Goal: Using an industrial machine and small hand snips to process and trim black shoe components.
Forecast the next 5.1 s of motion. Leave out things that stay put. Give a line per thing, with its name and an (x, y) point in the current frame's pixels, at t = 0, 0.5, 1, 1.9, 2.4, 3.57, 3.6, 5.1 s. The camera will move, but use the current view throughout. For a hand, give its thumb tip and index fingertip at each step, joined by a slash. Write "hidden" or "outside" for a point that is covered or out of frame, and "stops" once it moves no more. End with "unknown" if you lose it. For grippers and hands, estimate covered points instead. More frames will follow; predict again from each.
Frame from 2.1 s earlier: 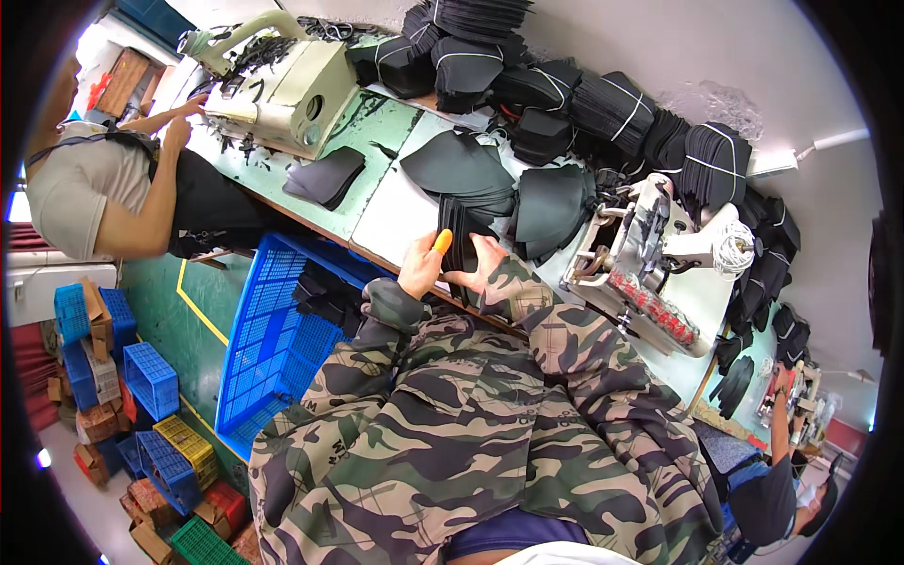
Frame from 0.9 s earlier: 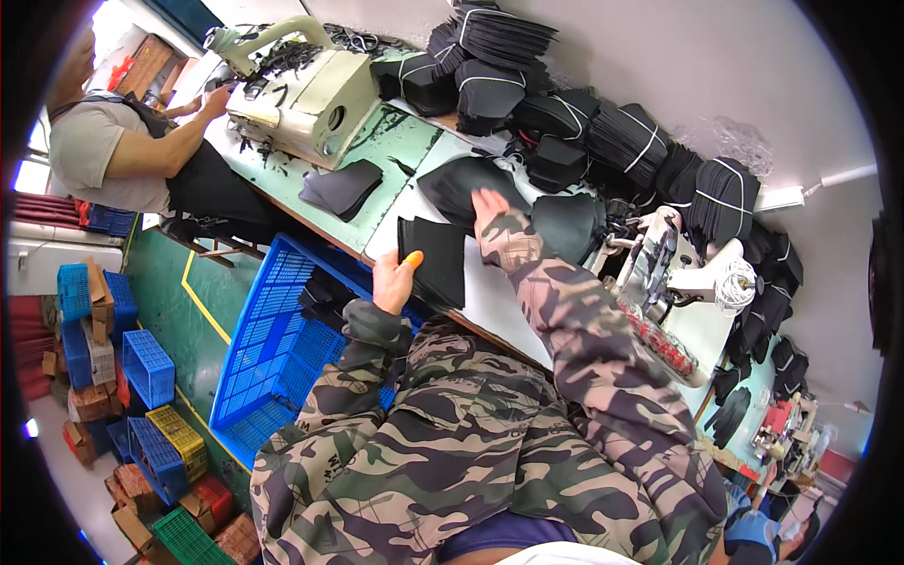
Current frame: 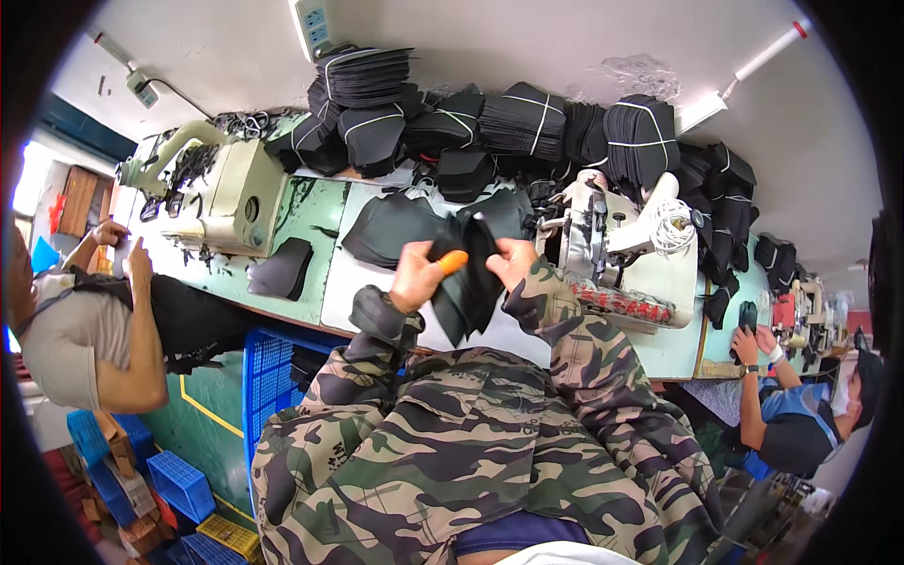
stack of black shoe pieces: (463, 278) (392, 218) (400, 213) (405, 204) stops
pile of black shoe pieces: (506, 215) (497, 241) (482, 239) (460, 301) (471, 313) (645, 310) stops
left hand: (452, 261)/(454, 254) (369, 224)/(368, 225) (406, 235)/(368, 226) (447, 322)/(426, 256) (460, 333)/(454, 276) (509, 213)/(507, 212) (512, 210)/(510, 211) (478, 277)/(485, 253)
right hand: (491, 259)/(489, 255) (518, 236)/(528, 234) (499, 240)/(517, 259) (477, 326)/(480, 285) (484, 338)/(494, 293) (567, 324)/(562, 327) (561, 324)/(557, 326) (565, 327)/(571, 340)

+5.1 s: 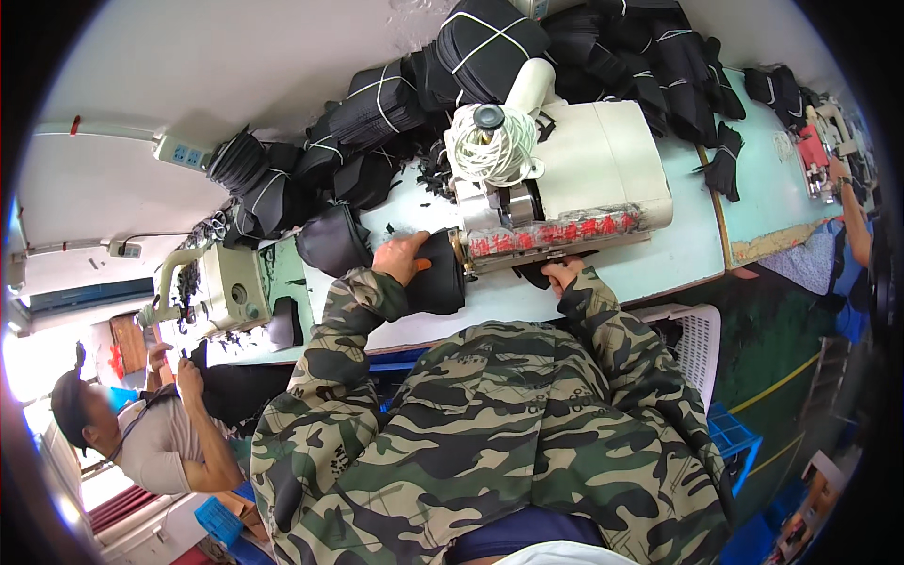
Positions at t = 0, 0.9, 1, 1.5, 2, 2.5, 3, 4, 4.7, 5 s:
black shoe piece: hidden (464, 273) (466, 273) (488, 260) (545, 252) (617, 167) (617, 167) (617, 167) hidden hidden
black shoe piece: hidden hidden hidden hidden hidden hidden (456, 271) (560, 241) (614, 172) (614, 172)
left hand: (428, 263)/(424, 239) (467, 240)/(470, 248) (467, 237)/(471, 245) (495, 227)/(492, 236) (484, 213)/(482, 228) (425, 268)/(410, 250) (461, 250)/(468, 253) (460, 194)/(462, 207) (478, 258)/(478, 261) (464, 240)/(462, 250)
right hand: (543, 269)/(557, 279) (527, 241)/(530, 236) (537, 232)/(539, 225) (531, 223)/(535, 198) (570, 264)/(579, 256) (510, 202)/(525, 158) (541, 196)/(545, 178) (587, 241)/(589, 232) (503, 266)/(505, 277) (529, 237)/(533, 232)

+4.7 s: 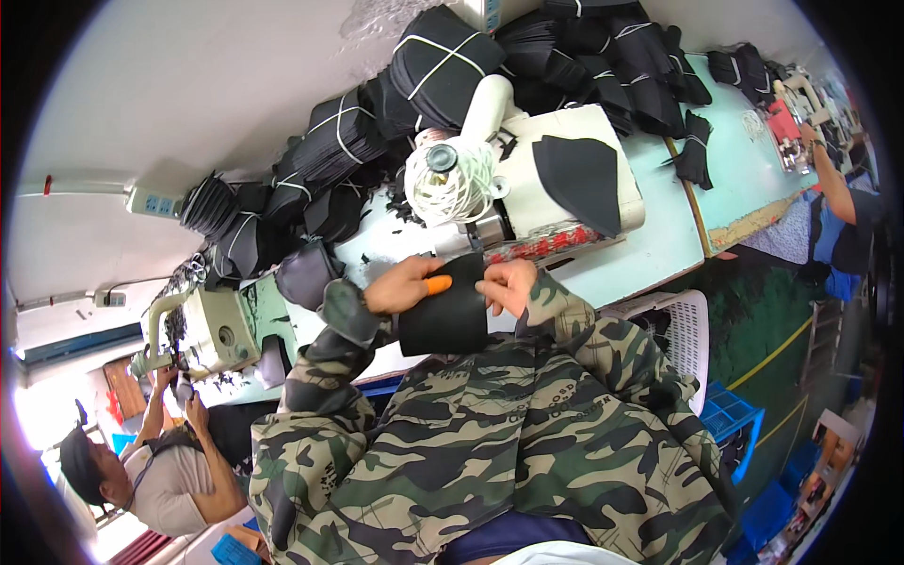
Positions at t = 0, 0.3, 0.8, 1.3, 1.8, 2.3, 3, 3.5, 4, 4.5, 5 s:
black shoe piece: (445, 309) (432, 298) (428, 296) (480, 275) (573, 179) (582, 177) (582, 177) (582, 177) hidden hidden hidden
black shoe piece: hidden hidden hidden hidden hidden (439, 322) (430, 295) (488, 273) (581, 169) stops
black shoe piece: hidden hidden hidden hidden hidden hidden hidden hidden hidden (441, 305) (470, 280)
left hand: (451, 282)/(452, 284) (437, 264)/(436, 273) (435, 260)/(438, 268) (467, 238)/(468, 252) (398, 253)/(387, 247) (447, 293)/(447, 292) (442, 260)/(445, 268) (464, 240)/(462, 252) (398, 284)/(389, 274) (446, 276)/(446, 280) (466, 246)/(470, 256)
right hand: (477, 287)/(481, 297) (500, 256)/(504, 249) (497, 238)/(502, 219) (504, 241)/(510, 225) (622, 199)/(615, 184) (480, 296)/(481, 297) (499, 238)/(503, 218) (514, 249)/(524, 239) (586, 210)/(583, 197) (475, 288)/(484, 291) (499, 240)/(502, 217)

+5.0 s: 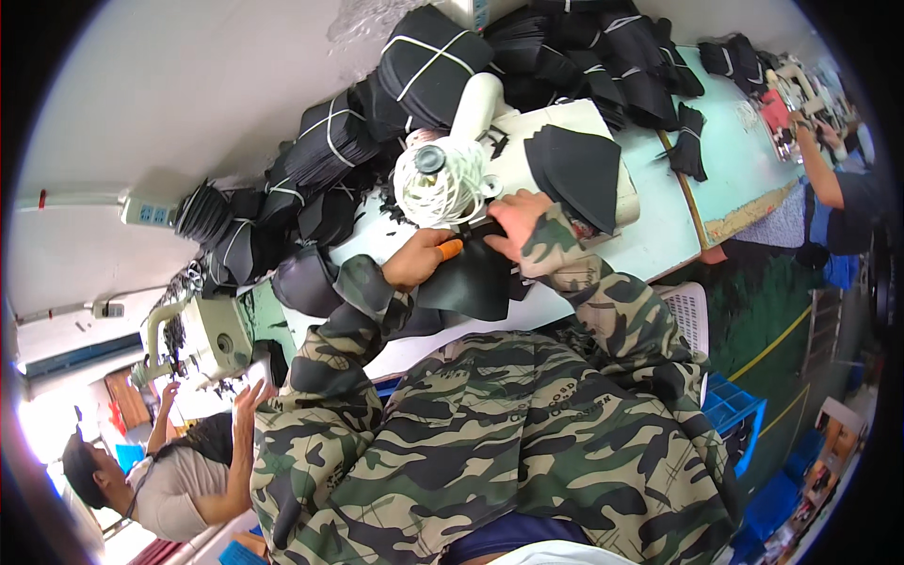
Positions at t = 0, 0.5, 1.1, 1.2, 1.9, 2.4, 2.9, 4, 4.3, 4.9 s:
black shoe piece: (468, 278) (541, 228) (580, 172) (580, 172) (580, 172) hidden hidden hidden hidden hidden
black shoe piece: hidden hidden (437, 310) (431, 303) (487, 272) (581, 169) (581, 169) hidden hidden hidden
black shoe piece: hidden hidden hidden hidden hidden hidden (432, 299) (577, 175) stops
left hand: (462, 245)/(467, 254) (417, 219)/(414, 224) (439, 283)/(437, 284) (430, 273)/(433, 274) (453, 239)/(455, 253) (401, 280)/(390, 268) (428, 270)/(430, 273) (397, 253)/(386, 247) (397, 278)/(386, 264) (446, 259)/(450, 264)
right hand: (495, 238)/(497, 215) (581, 228)/(583, 218) (485, 300)/(487, 288) (488, 281)/(492, 270) (516, 255)/(523, 244) (565, 222)/(570, 209) (490, 273)/(495, 263) (614, 197)/(611, 185) (529, 253)/(535, 238) (501, 255)/(507, 242)

